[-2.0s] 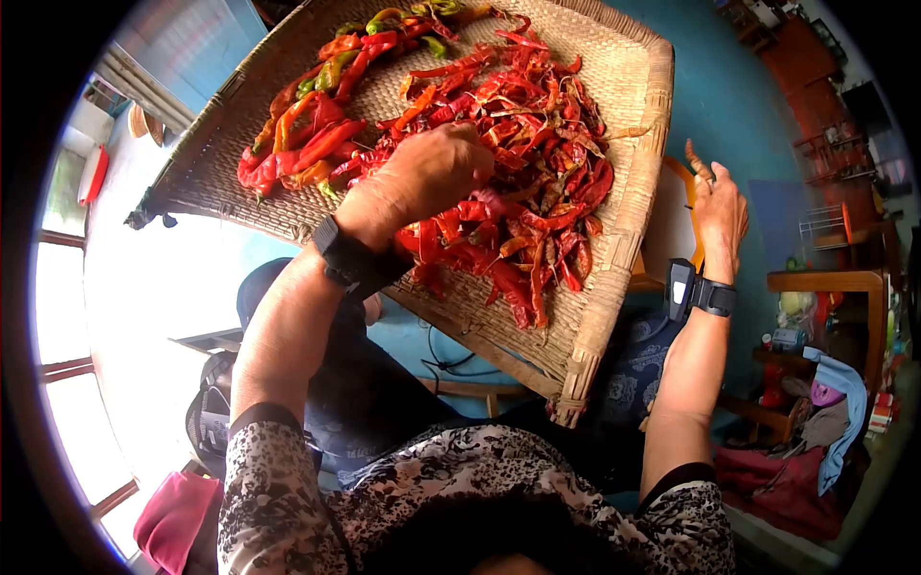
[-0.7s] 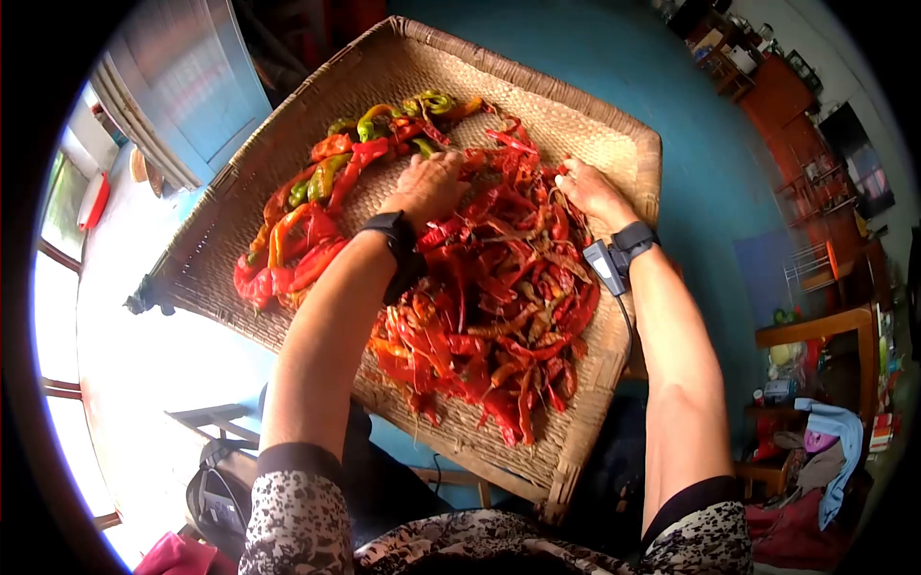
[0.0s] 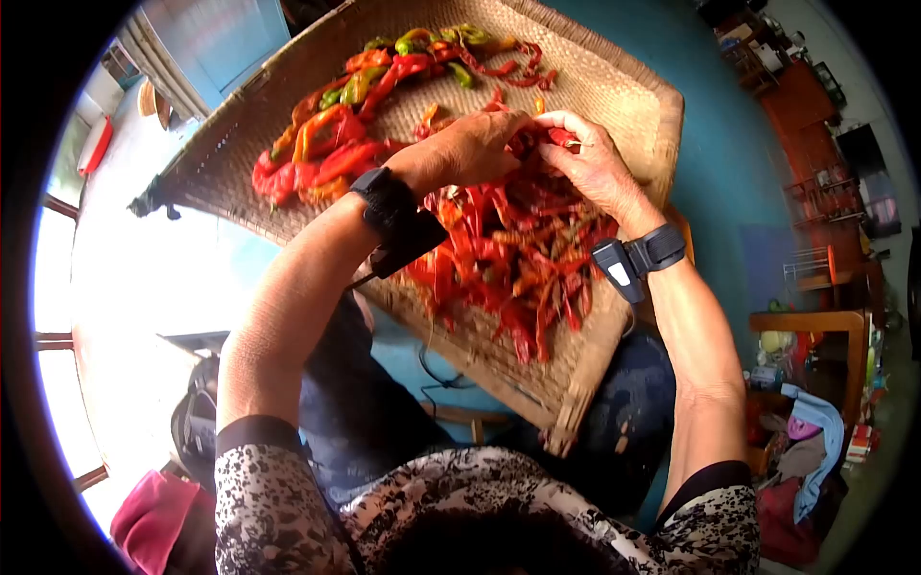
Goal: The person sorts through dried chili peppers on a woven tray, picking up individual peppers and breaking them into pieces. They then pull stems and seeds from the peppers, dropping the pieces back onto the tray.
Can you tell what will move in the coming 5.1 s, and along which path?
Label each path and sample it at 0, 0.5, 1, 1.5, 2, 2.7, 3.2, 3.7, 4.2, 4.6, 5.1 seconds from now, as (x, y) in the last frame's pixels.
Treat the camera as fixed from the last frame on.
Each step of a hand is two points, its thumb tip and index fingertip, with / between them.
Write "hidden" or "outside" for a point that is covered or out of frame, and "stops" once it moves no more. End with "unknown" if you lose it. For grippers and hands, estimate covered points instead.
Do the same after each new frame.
red dried chili: (560, 137) (569, 211) (616, 235) hidden hidden hidden hidden hidden hidden hidden hidden
yellow-orange dried chili: hidden hidden hidden hidden hidden (547, 136) (507, 93) (526, 118) (556, 143) (585, 182) (698, 196)
left hand: (516, 155)/(535, 122) (490, 204)/(487, 195) (504, 207)/(498, 193) (494, 179)/(508, 170) (541, 195)/(577, 180) (533, 151)/(531, 144) (495, 120)/(503, 109) (517, 142)/(520, 124) (533, 161)/(539, 153) (564, 206)/(565, 207) (541, 190)/(540, 176)
right hand: (539, 146)/(534, 121) (562, 214)/(552, 188) (594, 229)/(594, 209) (688, 243)/(703, 221) (656, 171)/(642, 174) (612, 176)/(614, 158) (545, 175)/(535, 145) (606, 178)/(608, 154) (691, 206)/(703, 194) (575, 188)/(565, 188) (707, 186)/(703, 186)

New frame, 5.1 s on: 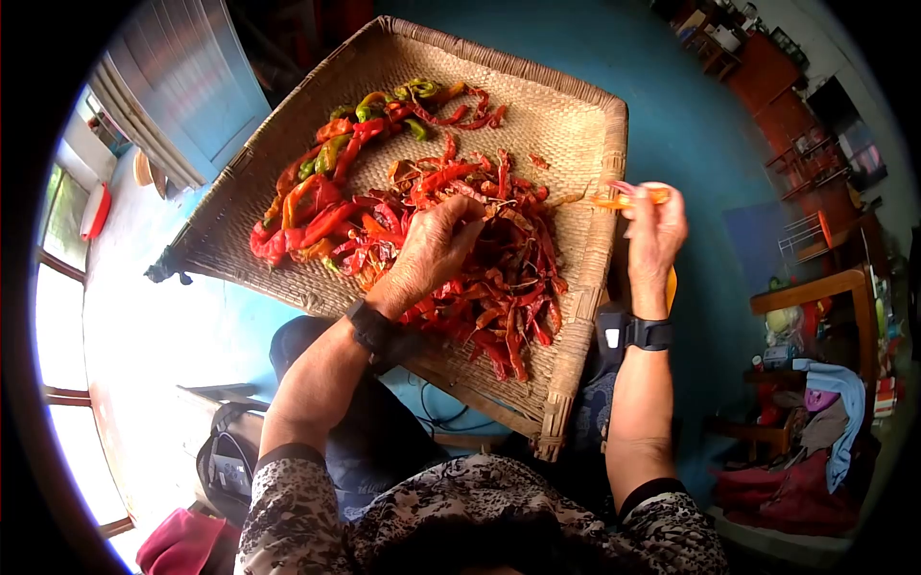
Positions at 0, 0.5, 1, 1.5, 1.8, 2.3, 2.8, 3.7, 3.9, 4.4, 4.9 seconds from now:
short red dried chili: hidden hidden hidden (490, 219) (487, 229) (633, 211) hidden hidden hidden hidden hidden
smooth red chili: hidden hidden hidden hidden hidden hidden hidden (527, 234) (537, 210) hidden hidden
left hand: (483, 225)/(481, 212) (465, 241)/(467, 227) (452, 210)/(458, 197) (486, 219)/(490, 208) (501, 227)/(510, 218) (456, 189)/(455, 152) (473, 229)/(479, 216) (512, 235)/(511, 237) (499, 232)/(497, 225) (474, 244)/(481, 228) (451, 207)/(445, 198)
right hand: (639, 186)/(637, 186) (550, 240)/(553, 216) (568, 224)/(565, 200) (622, 216)/(627, 201) (492, 247)/(496, 215) (633, 209)/(640, 190) (549, 230)/(544, 208) (541, 230)/(540, 219) (550, 203)/(551, 216) (607, 206)/(614, 192) (496, 213)/(485, 199)

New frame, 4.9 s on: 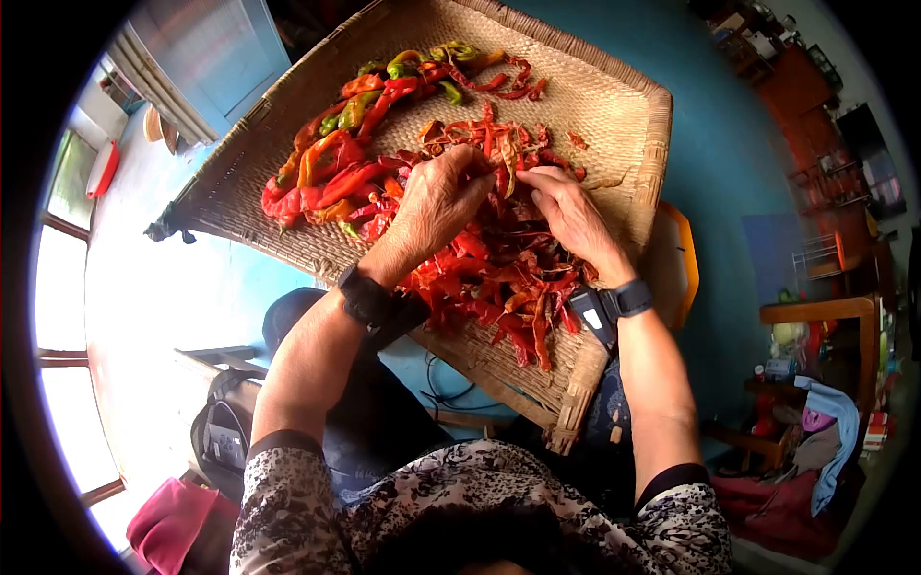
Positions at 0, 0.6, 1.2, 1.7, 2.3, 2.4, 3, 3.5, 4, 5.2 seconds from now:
brownish dried chili: (508, 167) (561, 191) hidden hidden hidden hidden hidden hidden hidden hidden
red chili with stem: hidden hidden hidden (525, 182) (629, 203) (626, 202) (698, 205) hidden hidden hidden
left hand: (492, 177)/(485, 167) (540, 210)/(536, 198) (503, 163)/(497, 159) (475, 129)/(464, 137) (521, 170)/(514, 169) (536, 191)/(531, 181) (521, 179)/(509, 175) (514, 175)/(497, 168) stops
right hand: (536, 189)/(525, 173) (558, 200)/(561, 194) (643, 195)/(662, 174) (519, 195)/(518, 173) (614, 205)/(609, 192) (608, 206)/(601, 196) (698, 201)/(697, 199) (576, 226)/(573, 202) (696, 203)/(704, 188) (607, 242)/(616, 218)

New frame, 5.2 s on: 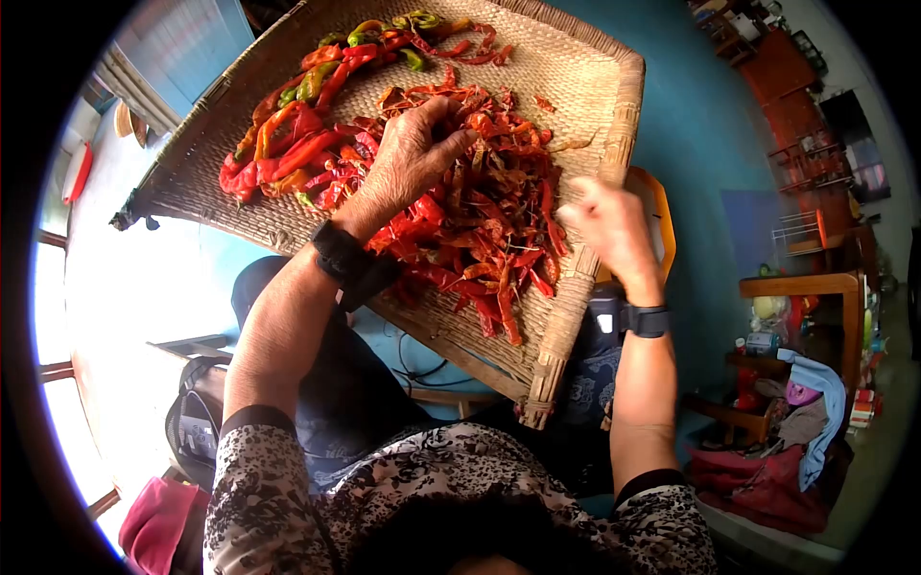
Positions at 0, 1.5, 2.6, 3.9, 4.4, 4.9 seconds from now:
bunch of red dried chilies: hidden hidden hidden (517, 208) (448, 153) (465, 168)
left hand: (473, 129)/(454, 124) (483, 148)/(476, 145) (458, 138)/(467, 124) (504, 237)/(516, 229) (462, 105)/(464, 104) (479, 138)/(479, 147)
right hand: (574, 202)/(584, 177) (611, 147)/(610, 140) (679, 153)/(681, 148) (604, 171)/(607, 158) (535, 174)/(537, 152) (507, 159)/(512, 144)

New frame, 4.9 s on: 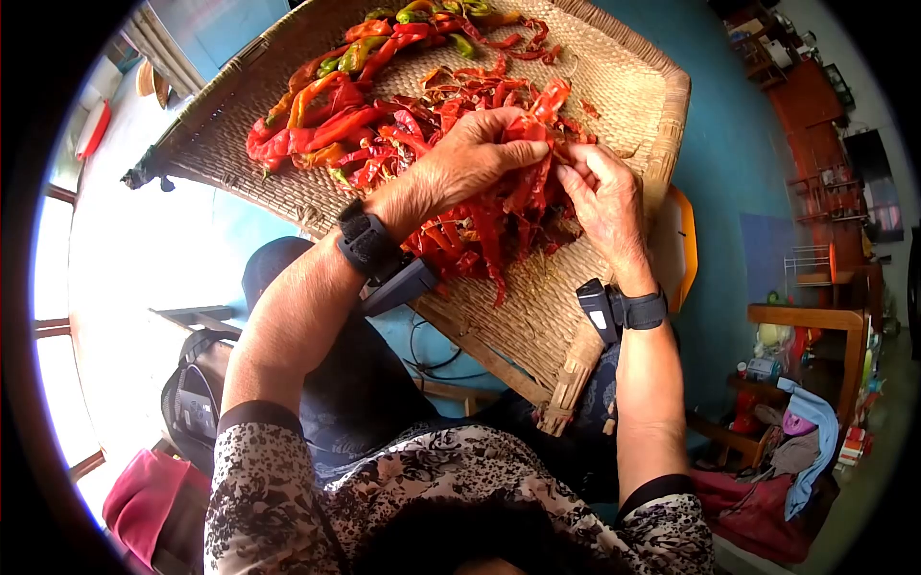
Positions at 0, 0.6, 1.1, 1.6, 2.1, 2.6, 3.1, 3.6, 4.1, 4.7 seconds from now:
bunch of red dried chilies: (524, 165) (512, 150) (542, 171) (520, 168) (537, 176) (522, 154) (533, 182) (535, 188) hidden hidden
mottled red dried chili: (548, 103) (677, 168) hidden hidden hidden hidden hidden hidden hidden hidden
orange dried chili: hidden hidden hidden (548, 175) (572, 183) (693, 202) hidden hidden hidden hidden
dark red dried chili: hidden hidden hidden hidden hidden hidden (569, 143) (701, 215) hidden hidden
glossy red chili: hidden (515, 76) (544, 93) (524, 82) (548, 92) (525, 74) (557, 108) (562, 125) (610, 168) hidden
short red dried chili: hidden hidden hidden hidden hidden hidden hidden hidden (546, 179) (535, 146)
left hand: (544, 137)/(539, 146) (533, 111)/(535, 112) (555, 142)/(558, 135) (540, 129)/(540, 137) (564, 149)/(566, 149) (537, 117)/(541, 125) (563, 151)/(565, 162) (559, 156)/(557, 179) (579, 191)/(569, 203) (568, 135)/(588, 151)
right hand: (562, 162)/(568, 147) (679, 174)/(674, 175) (596, 172)/(599, 164) (672, 161)/(665, 164) (571, 189)/(575, 181) (699, 189)/(698, 193) (560, 175)/(568, 180) (708, 205)/(718, 211) (617, 159)/(606, 159) (632, 192)/(636, 175)

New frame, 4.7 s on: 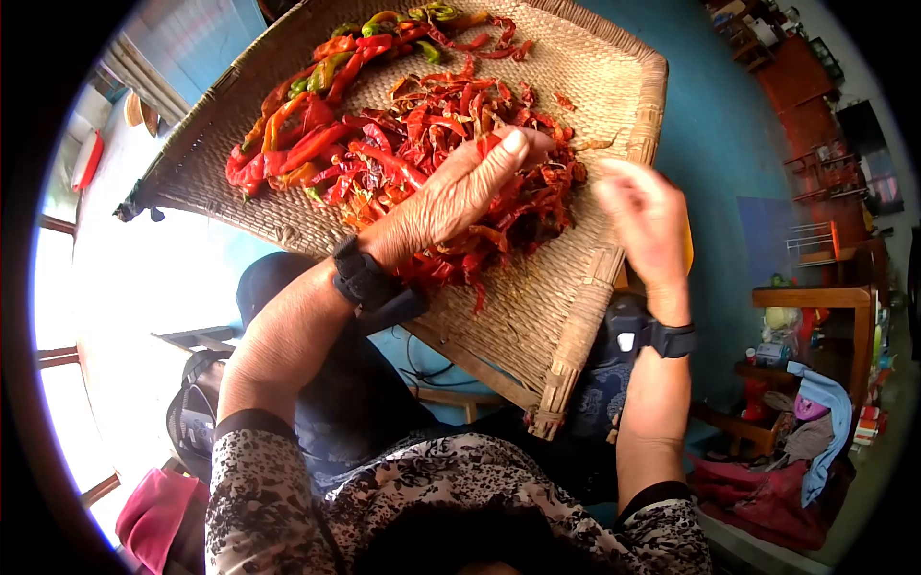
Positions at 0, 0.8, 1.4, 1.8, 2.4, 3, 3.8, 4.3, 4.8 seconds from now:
short red dried chili: (489, 145) (680, 227) hidden hidden hidden hidden hidden hidden hidden
long smooth red chili: (391, 162) (391, 162) (498, 157) (536, 147) hidden hidden hidden hidden hidden
orange-red chili with stem: hidden hidden hidden hidden (515, 153) (672, 157) hidden hidden hidden
red chili with stem: hidden hidden hidden hidden hidden hidden (533, 170) (708, 185) hidden
left hand: (518, 129)/(550, 144) (358, 184)/(374, 128) (481, 176)/(497, 136) (467, 166)/(478, 142) (498, 148)/(499, 142) (513, 180)/(511, 160) (514, 164)/(524, 149) (493, 175)/(473, 159) (499, 189)/(492, 166)
right hand: (603, 182)/(608, 164) (693, 205)/(703, 198) (532, 174)/(532, 145) (567, 144)/(563, 142) (663, 178)/(674, 159) (666, 156)/(666, 160) (521, 175)/(522, 152) (695, 181)/(700, 178) (546, 171)/(551, 148)

